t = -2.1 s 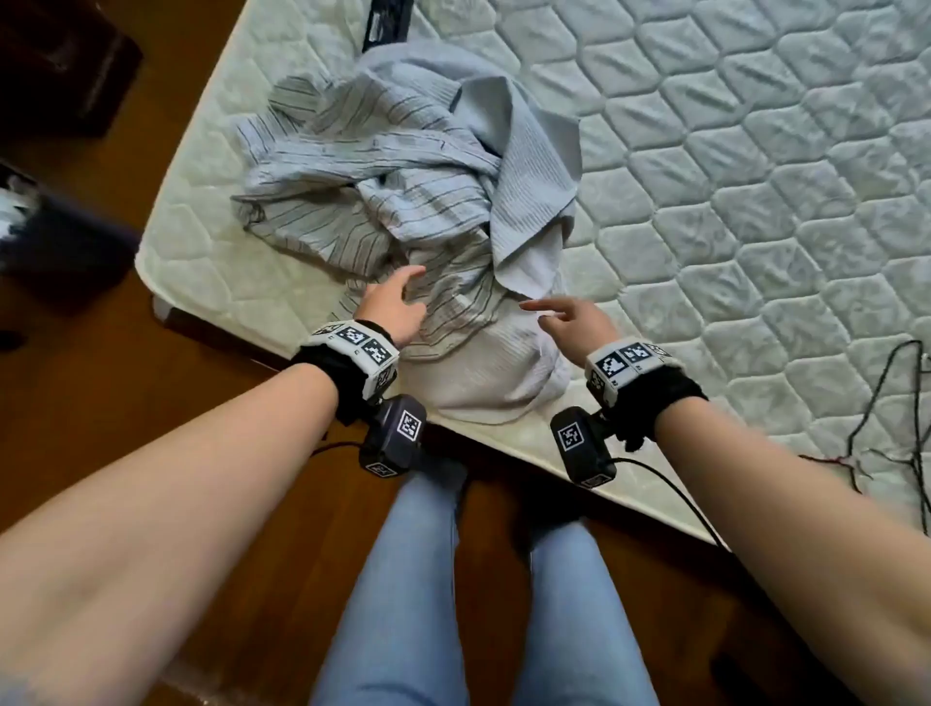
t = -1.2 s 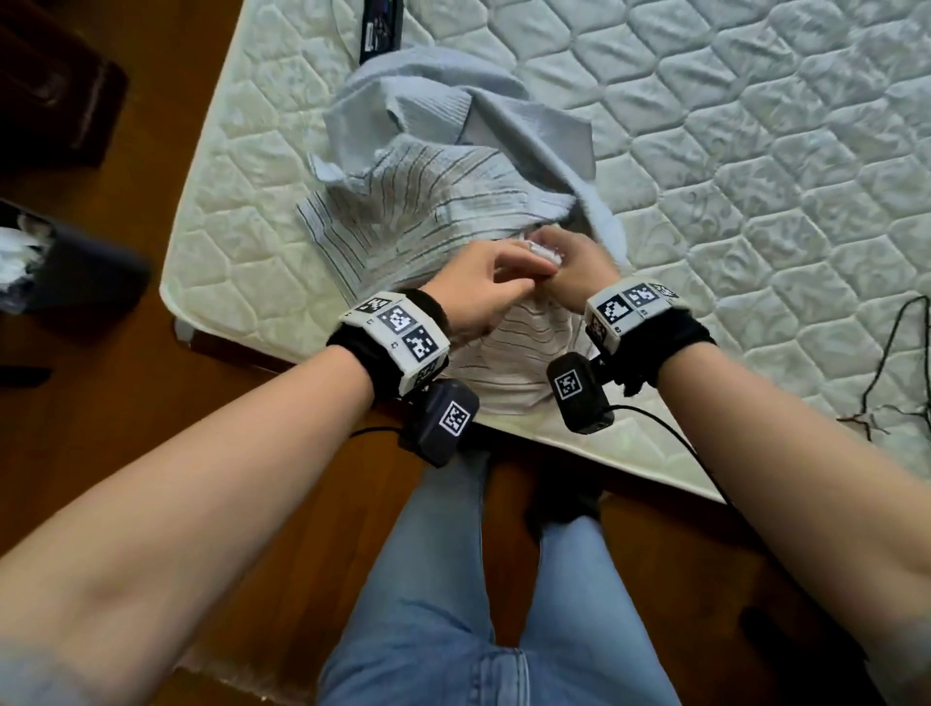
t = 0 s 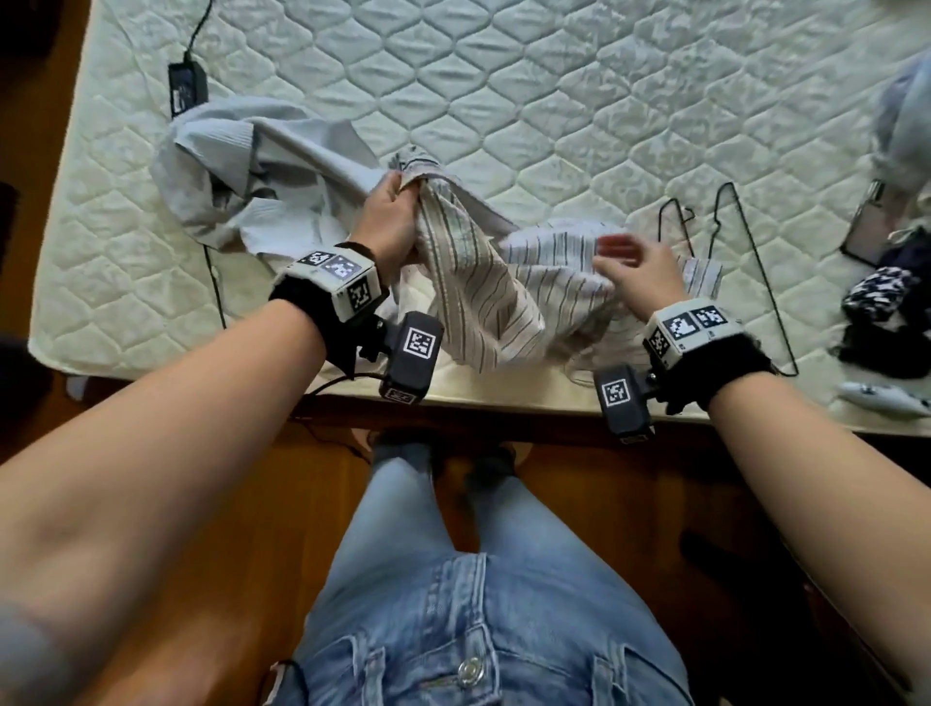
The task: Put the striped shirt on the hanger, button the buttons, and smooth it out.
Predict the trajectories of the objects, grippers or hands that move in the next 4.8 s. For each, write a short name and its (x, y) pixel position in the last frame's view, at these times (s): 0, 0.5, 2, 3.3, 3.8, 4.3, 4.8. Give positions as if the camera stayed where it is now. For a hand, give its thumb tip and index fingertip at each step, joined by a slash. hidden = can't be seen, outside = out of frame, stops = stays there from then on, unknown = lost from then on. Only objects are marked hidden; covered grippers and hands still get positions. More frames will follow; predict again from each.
striped short-sleeved shirt: (502, 277) (518, 259) (458, 270) (498, 270) (504, 275) (492, 276) (484, 260)
left hand: (420, 181)/(437, 184) (444, 158)/(453, 161) (366, 237)/(339, 219) (453, 182)/(416, 220) (490, 150)/(437, 178) (517, 164)/(463, 214) (453, 139)/(429, 188)
right hand: (589, 259)/(594, 240) (523, 279)/(509, 278) (537, 218)/(535, 249) (569, 195)/(562, 186) (603, 236)/(605, 229) (514, 187)/(546, 205) (611, 245)/(603, 253)

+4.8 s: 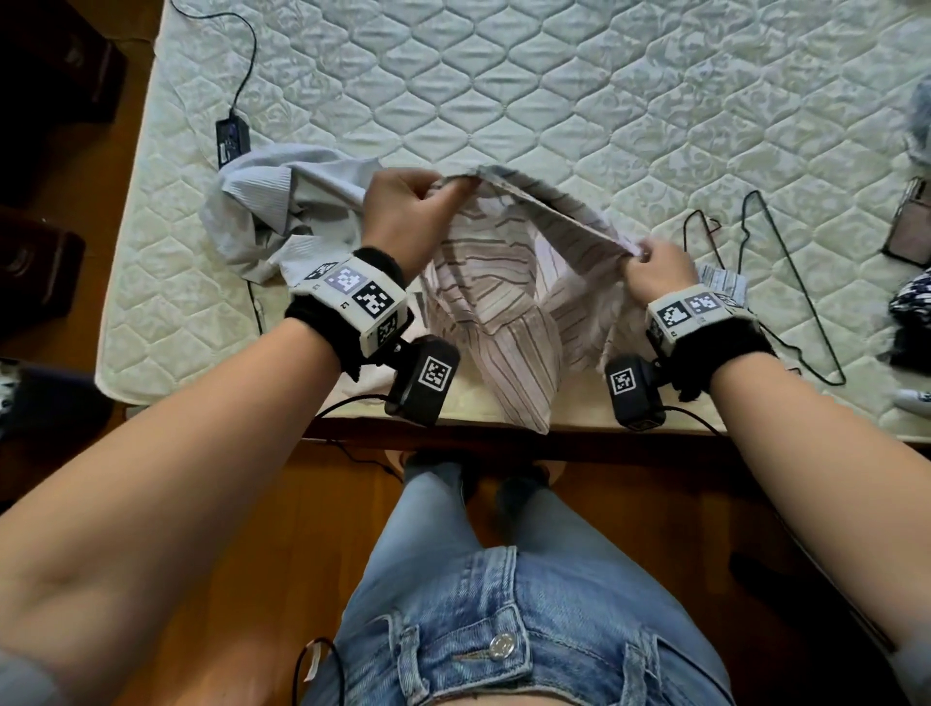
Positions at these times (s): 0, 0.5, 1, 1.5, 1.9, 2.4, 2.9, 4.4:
striped short-sleeved shirt: (509, 284) (598, 263) (607, 277) (565, 325) (500, 402) (464, 474) (489, 484) outside
left hand: (476, 174)/(454, 221) (421, 213)/(414, 230) (407, 246)/(406, 246) (455, 259)/(455, 281) (454, 397)/(457, 334) (448, 382)/(456, 425) (458, 412)/(495, 435) (605, 607)/(603, 628)
right hand: (634, 262)/(626, 270) (826, 195)/(798, 229) (845, 219)/(809, 218) (768, 245)/(758, 264) (561, 278)/(548, 304) (509, 389)/(546, 394) (470, 522)/(486, 478) outside

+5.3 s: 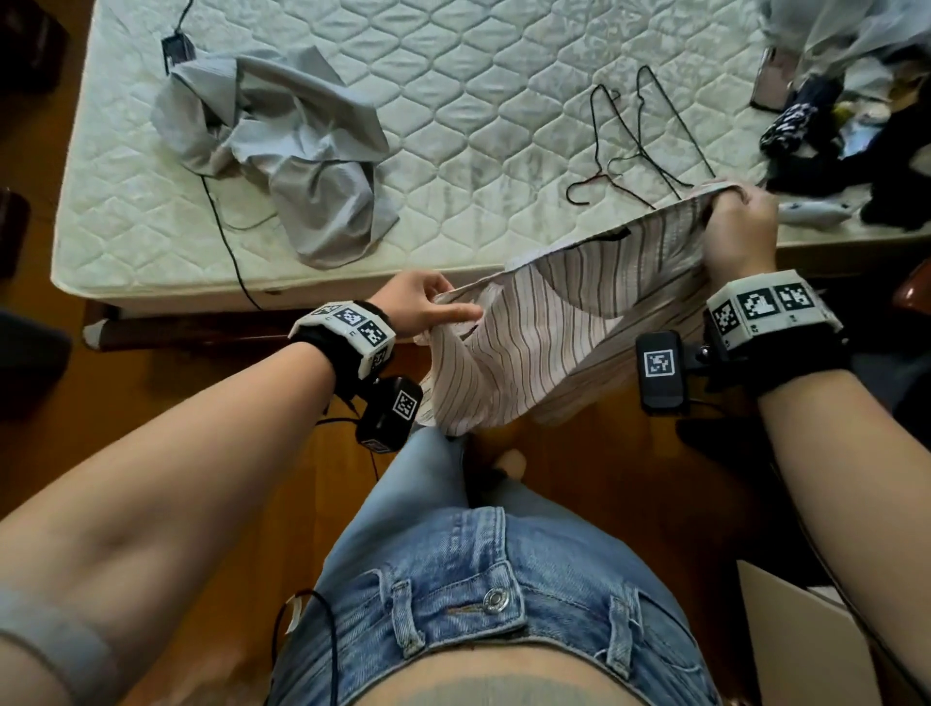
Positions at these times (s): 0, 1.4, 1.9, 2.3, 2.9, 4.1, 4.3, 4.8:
striped short-sleeved shirt: (560, 320) (471, 57) (546, 96) (538, 133) (527, 136) (475, 69) (468, 72) (469, 82)
dark red wire hanger: (614, 160) (614, 160) (614, 160) (614, 160) (619, 167) (584, 56) (578, 50) (537, 34)
left hand: (483, 310)/(454, 309) outside (545, 62)/(540, 61) (537, 109)/(531, 106) (518, 120)/(516, 118) outside (461, 12)/(468, 21) outside/(422, 1)
right hand: (716, 198)/(676, 207) outside (612, 89)/(604, 81) (625, 188)/(628, 186) (601, 162)/(597, 164) outside outside outside

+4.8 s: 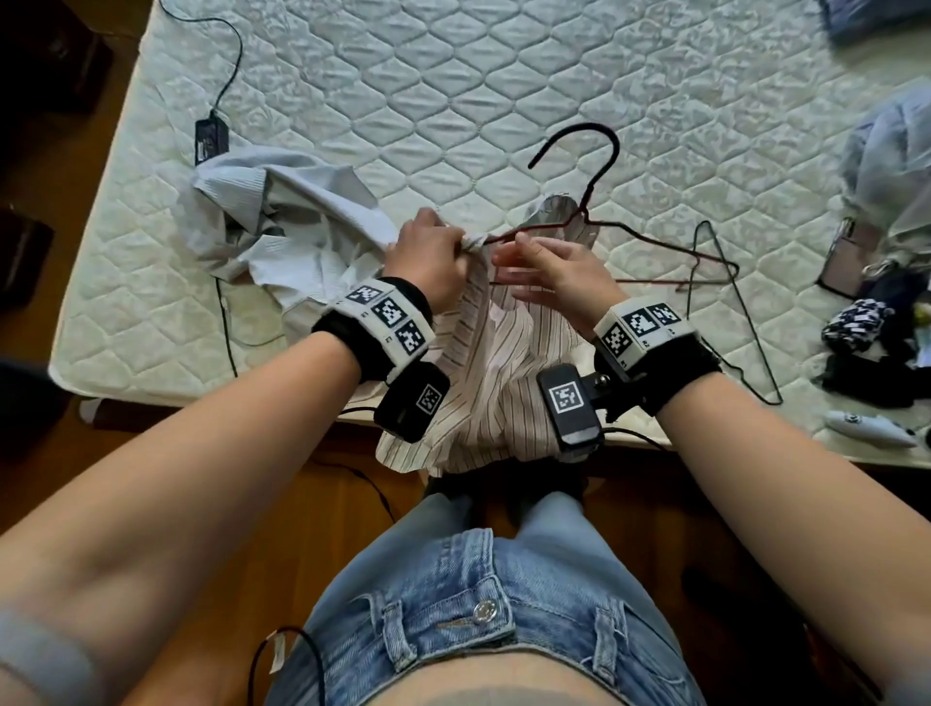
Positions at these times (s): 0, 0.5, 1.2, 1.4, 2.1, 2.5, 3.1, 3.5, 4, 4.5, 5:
striped short-sleeved shirt: (502, 349) (471, 329) (464, 367) (485, 361) (516, 361) (505, 359) (500, 369) (504, 361) (461, 378) (469, 438) (540, 594)
dark red wire hanger: (589, 240) (485, 143) (467, 197) (473, 207) (510, 240) (525, 228) (526, 240) (512, 228) (471, 254) (499, 364) (641, 644)
left hand: (467, 251)/(461, 250) (442, 204)/(434, 220) (386, 206)/(340, 256) (386, 209)/(337, 254) (441, 231)/(394, 280) (451, 225)/(410, 272) (448, 237)/(396, 282) (444, 231)/(396, 283) (414, 235)/(383, 284) (374, 280)/(374, 287) (429, 487)/(433, 475)
right hand: (515, 237)/(500, 253) (517, 258)/(513, 233) (556, 276)/(567, 275) (608, 283)/(620, 280) (664, 248)/(654, 260) (603, 218)/(633, 224) (626, 215)/(642, 234) (587, 233)/(588, 225) (566, 267)/(587, 272) (597, 354)/(605, 357) (707, 544)/(727, 584)

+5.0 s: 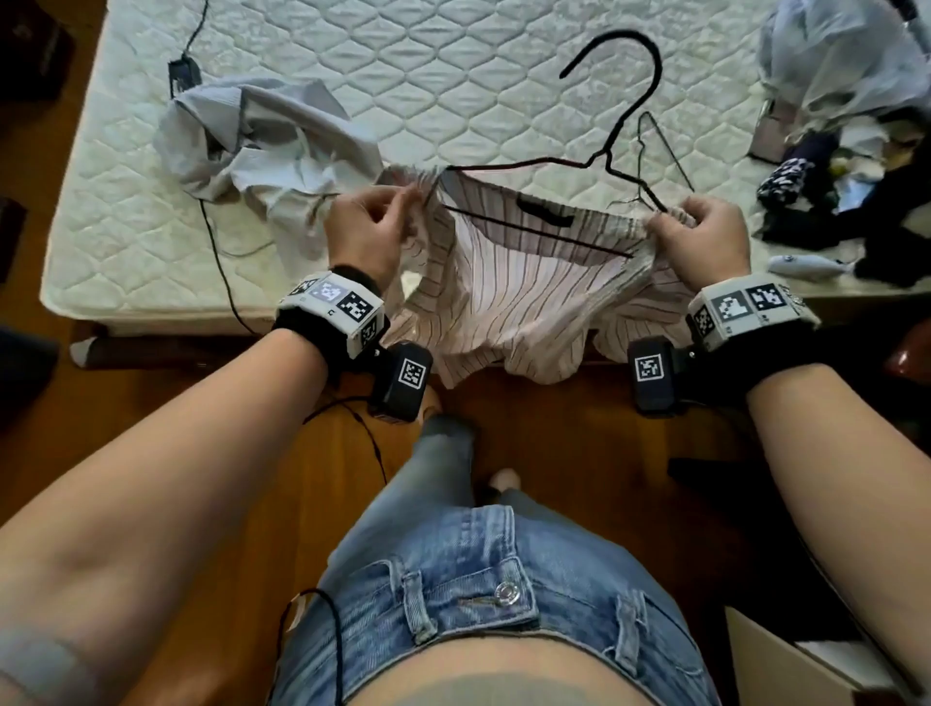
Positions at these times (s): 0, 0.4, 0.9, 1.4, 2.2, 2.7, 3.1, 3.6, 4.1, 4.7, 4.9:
striped short-sleeved shirt: (516, 291) (554, 324) (499, 329) (460, 324) (472, 244) (467, 149) (489, 135) (485, 154) (485, 175) stops
dark red wire hanger: (582, 182) (620, 190) (547, 213) (500, 202) (508, 154) (511, 90) (507, 66) (507, 83) (474, 86) stops
left hand: (414, 186)/(416, 193) (499, 212)/(473, 226) (442, 249)/(421, 275) (396, 218)/(375, 204) (379, 190)/(395, 161) (396, 59)/(395, 65) (405, 54)/(398, 62) (422, 68)/(414, 67) (454, 122)/(458, 120) (454, 153)/(445, 151) (455, 152)/(450, 151)
right hand: (645, 215)/(662, 236) (680, 232)/(705, 250) (606, 255)/(619, 256) (571, 228)/(574, 223) (599, 139)/(606, 135) (578, 78)/(580, 82) (565, 43)/(577, 50) (541, 71)/(552, 66) (531, 132)/(536, 130) (519, 132)/(529, 141) (523, 120)/(529, 125)

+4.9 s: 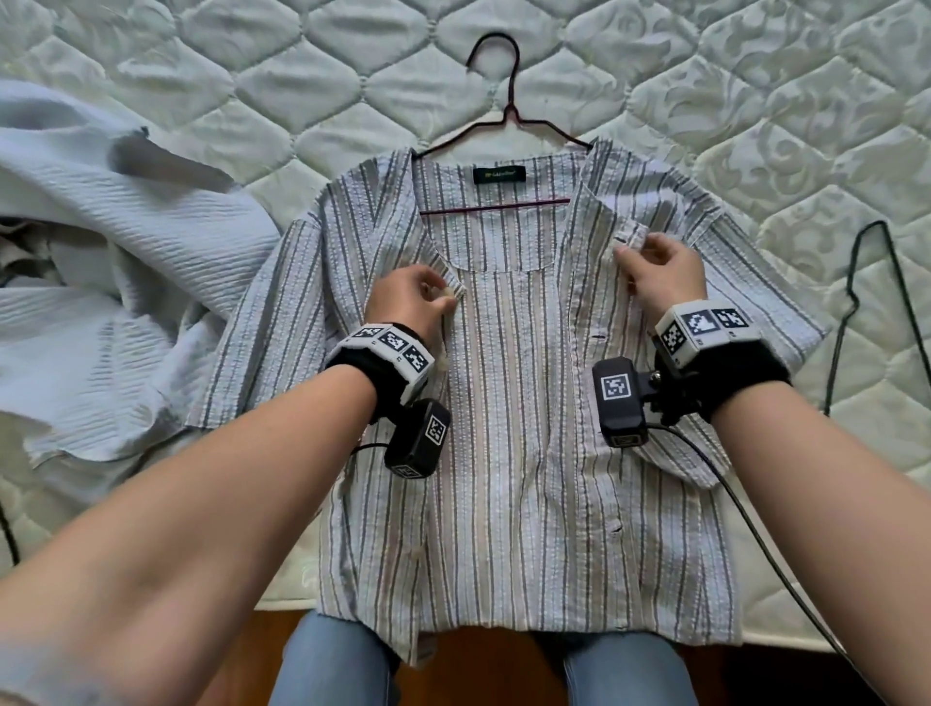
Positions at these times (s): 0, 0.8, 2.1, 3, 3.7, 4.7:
striped short-sleeved shirt: (509, 386) (514, 370) (514, 368) (514, 378) (508, 405) (505, 406)
left hand: (457, 295)/(446, 287) (510, 240)/(504, 238) (507, 265)/(501, 255) (504, 350)/(494, 348) (507, 357)/(504, 360) (506, 370)/(497, 364)
right hand: (610, 243)/(620, 243) (519, 238)/(518, 234) (515, 250)/(520, 257) (552, 337)/(556, 330) (520, 344)/(525, 335) (508, 369)/(524, 351)

